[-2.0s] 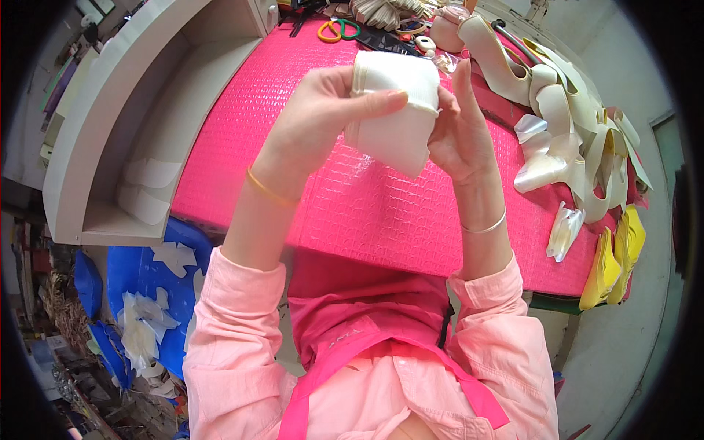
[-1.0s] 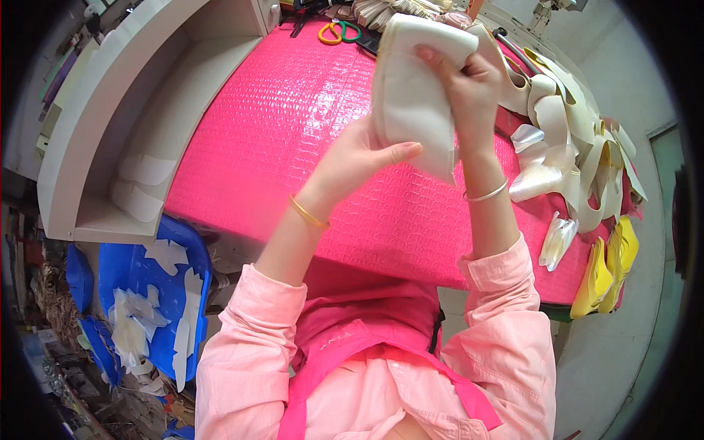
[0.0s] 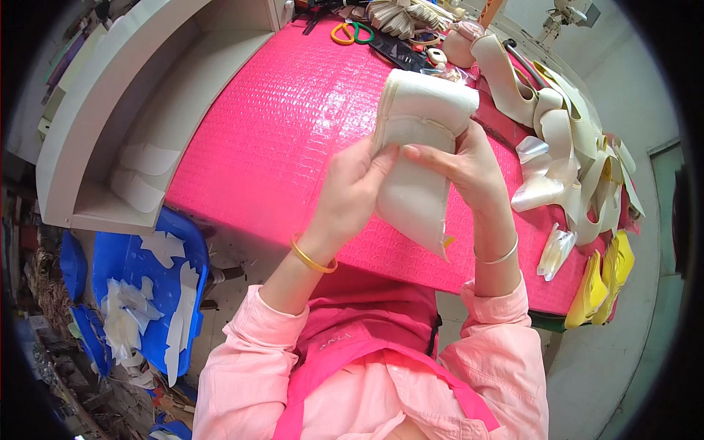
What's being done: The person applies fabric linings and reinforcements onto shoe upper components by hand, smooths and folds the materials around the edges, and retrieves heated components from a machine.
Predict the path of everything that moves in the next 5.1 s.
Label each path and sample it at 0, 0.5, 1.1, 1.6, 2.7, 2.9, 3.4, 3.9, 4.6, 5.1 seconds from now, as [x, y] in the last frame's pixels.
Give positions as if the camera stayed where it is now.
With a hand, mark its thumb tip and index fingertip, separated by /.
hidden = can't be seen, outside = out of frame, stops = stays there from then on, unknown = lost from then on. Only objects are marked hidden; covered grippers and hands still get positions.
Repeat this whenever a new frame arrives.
yellow shoe upper with white lining: [419, 152] [422, 162] [416, 151] [418, 135] [355, 183] [361, 180] [473, 176] [350, 90] [413, 62] [458, 122]
left hand: [395, 148]/[408, 141] [390, 157]/[393, 148] [408, 186]/[406, 164] [417, 188]/[415, 161] [297, 112]/[302, 143] [289, 111]/[309, 131] [365, 166]/[421, 152] [295, 62]/[357, 28] [363, 13]/[428, 25] [464, 126]/[469, 120]
right hand: [413, 140]/[413, 112] [421, 145]/[413, 117] [423, 148]/[417, 160] [440, 142]/[437, 151] [412, 156]/[413, 157] [412, 159]/[412, 158] [469, 197]/[458, 199] [434, 139]/[439, 126] [415, 78]/[453, 30] [499, 52]/[499, 52]

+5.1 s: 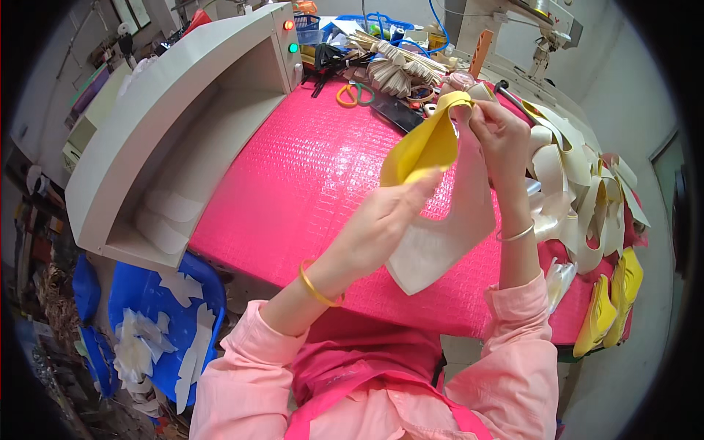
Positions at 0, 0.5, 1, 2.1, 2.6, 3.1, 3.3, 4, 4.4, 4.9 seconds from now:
yellow shoe upper with white lining: [438, 181] [379, 146] [403, 171] [394, 193] [394, 197] [395, 200] [398, 202] [405, 227] [391, 218] [393, 233]
left hand: [432, 190]/[445, 180] [428, 106]/[440, 117] [396, 125]/[419, 124] [373, 239]/[387, 225] [376, 243]/[395, 233] [398, 256]/[395, 221] [393, 253]/[390, 220] [380, 250]/[395, 233] [357, 317]/[361, 311] [397, 277]/[395, 267]
right hand: [475, 108]/[476, 108] [445, 126]/[453, 129] [465, 121]/[452, 118] [425, 133]/[419, 156] [428, 138]/[422, 156] [425, 141]/[416, 157] [429, 142]/[421, 158] [416, 193]/[446, 197] [445, 254]/[437, 241] [450, 279]/[434, 248]

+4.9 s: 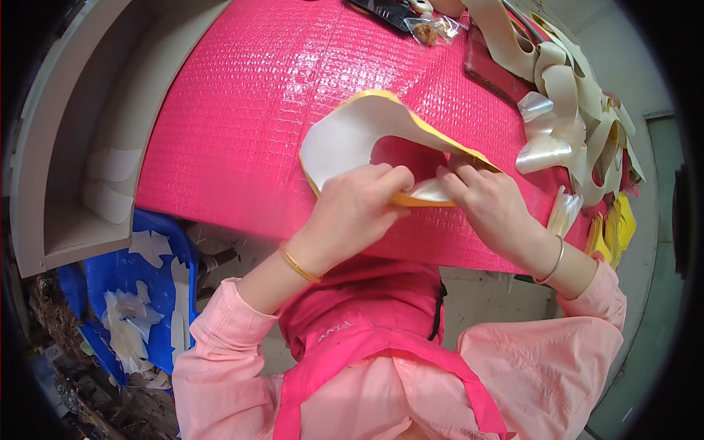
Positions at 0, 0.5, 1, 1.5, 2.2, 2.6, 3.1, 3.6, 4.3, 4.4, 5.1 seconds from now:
yellow shoe upper with white lining: [387, 145] [384, 153] [385, 112] [360, 128] [372, 127] [366, 133] [363, 131] [368, 129] [389, 122] [411, 120] [457, 109]
left hand: [398, 205]/[396, 192] [393, 203]/[392, 205] [388, 170]/[385, 160] [386, 173]/[380, 167] [383, 156]/[367, 145] [392, 194]/[397, 171] [409, 193]/[413, 171] [427, 190]/[432, 168] [449, 182]/[447, 157] [450, 182]/[451, 158] [447, 172]/[446, 167]
right hand: [461, 205]/[441, 165] [455, 187]/[452, 175] [438, 160]/[431, 149] [420, 164]/[422, 152] [407, 163]/[415, 143] [407, 157]/[402, 140] [425, 155]/[413, 145] [437, 152]/[428, 143] [453, 140]/[439, 126] [452, 134]/[439, 123] [475, 145]/[463, 127]

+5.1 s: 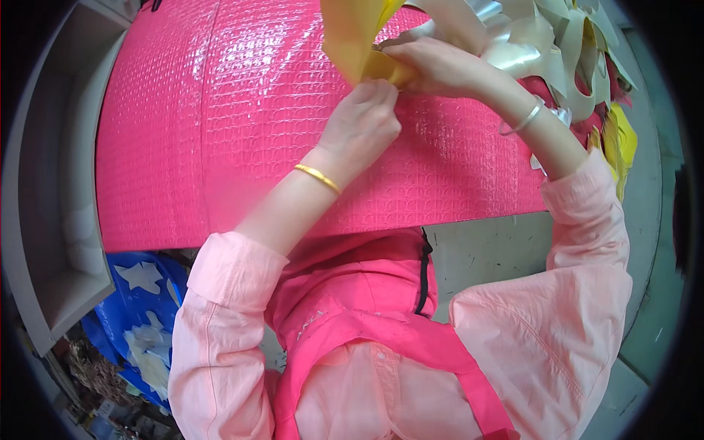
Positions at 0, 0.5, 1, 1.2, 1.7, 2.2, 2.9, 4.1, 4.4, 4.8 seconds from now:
yellow shoe upper with white lining: [372, 38] [352, 47] [350, 50] [396, 38] [307, 82] [289, 97] [316, 91] [329, 80] [334, 77] [349, 70]
left hand: [379, 115]/[378, 109] [376, 114]/[381, 100] [391, 108]/[388, 101] [399, 108]/[397, 102] [300, 186]/[299, 166] [319, 183]/[309, 152] [341, 175]/[332, 142] [381, 150]/[364, 119] [385, 144]/[369, 113] [397, 132]/[380, 100]
right hand: [410, 74]/[389, 58] [394, 73]/[390, 56] [401, 66]/[394, 51] [432, 61]/[410, 38] [346, 143]/[334, 111] [328, 126]/[318, 108] [357, 115]/[340, 103] [367, 92]/[357, 81] [364, 85]/[357, 78] [376, 77]/[376, 71]

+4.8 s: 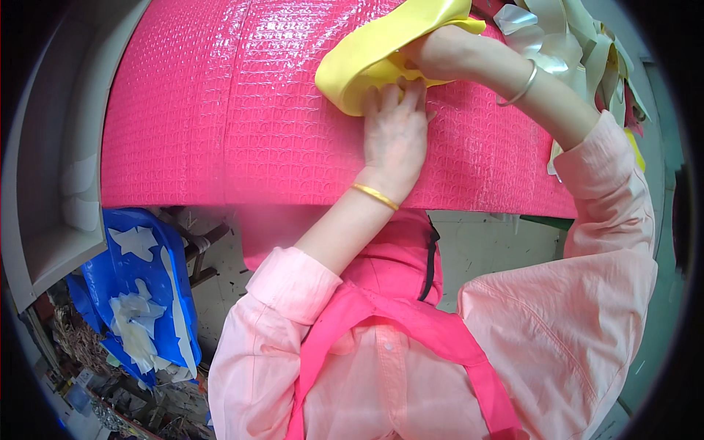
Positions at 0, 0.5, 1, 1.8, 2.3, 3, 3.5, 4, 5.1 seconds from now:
yellow shoe upper with white lining: [387, 51] [405, 49] [383, 49] [371, 80] [372, 78] [436, 102] [299, 62] [264, 88] [302, 84]
left hand: [427, 116]/[415, 83] [444, 110]/[429, 76] [344, 137]/[341, 105] [381, 171]/[387, 135] [395, 168]/[405, 127] [395, 183]/[383, 177] [261, 81]/[298, 54] [230, 120]/[257, 94] [237, 115]/[269, 98]
right hand: [412, 62]/[411, 56] [423, 55]/[406, 41] [388, 135]/[369, 92] [455, 153]/[459, 150] [462, 154]/[457, 140] [451, 166]/[427, 129] [337, 19]/[335, 49] [293, 133]/[293, 127] [342, 210]/[331, 183]

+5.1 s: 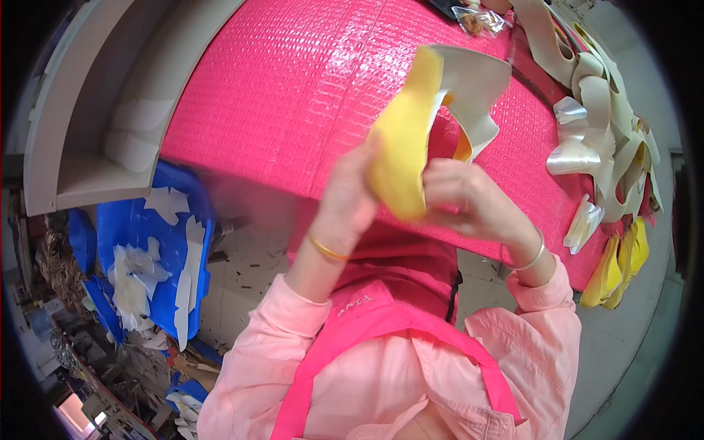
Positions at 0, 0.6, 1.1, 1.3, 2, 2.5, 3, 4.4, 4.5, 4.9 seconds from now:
yellow shoe upper with white lining: [424, 126] [415, 156] [436, 168] [445, 166] [435, 172] [443, 171] [436, 163] [418, 181] stops
left hand: [358, 126]/[382, 123] [389, 85]/[373, 92] [406, 84]/[390, 73] [434, 139]/[426, 117] [404, 132]/[397, 124] [426, 248]/[409, 248] [437, 236]/[423, 239] [401, 204]/[399, 166] [401, 194]/[401, 156] [402, 181]/[399, 151]
right hand: [427, 232]/[425, 209] [468, 181]/[470, 178] [474, 143]/[468, 135] [465, 131]/[460, 127] [457, 146]/[456, 141] [480, 108]/[475, 106] [535, 267]/[527, 258] [390, 149]/[388, 132] [389, 140]/[384, 126] [409, 133]/[407, 119]

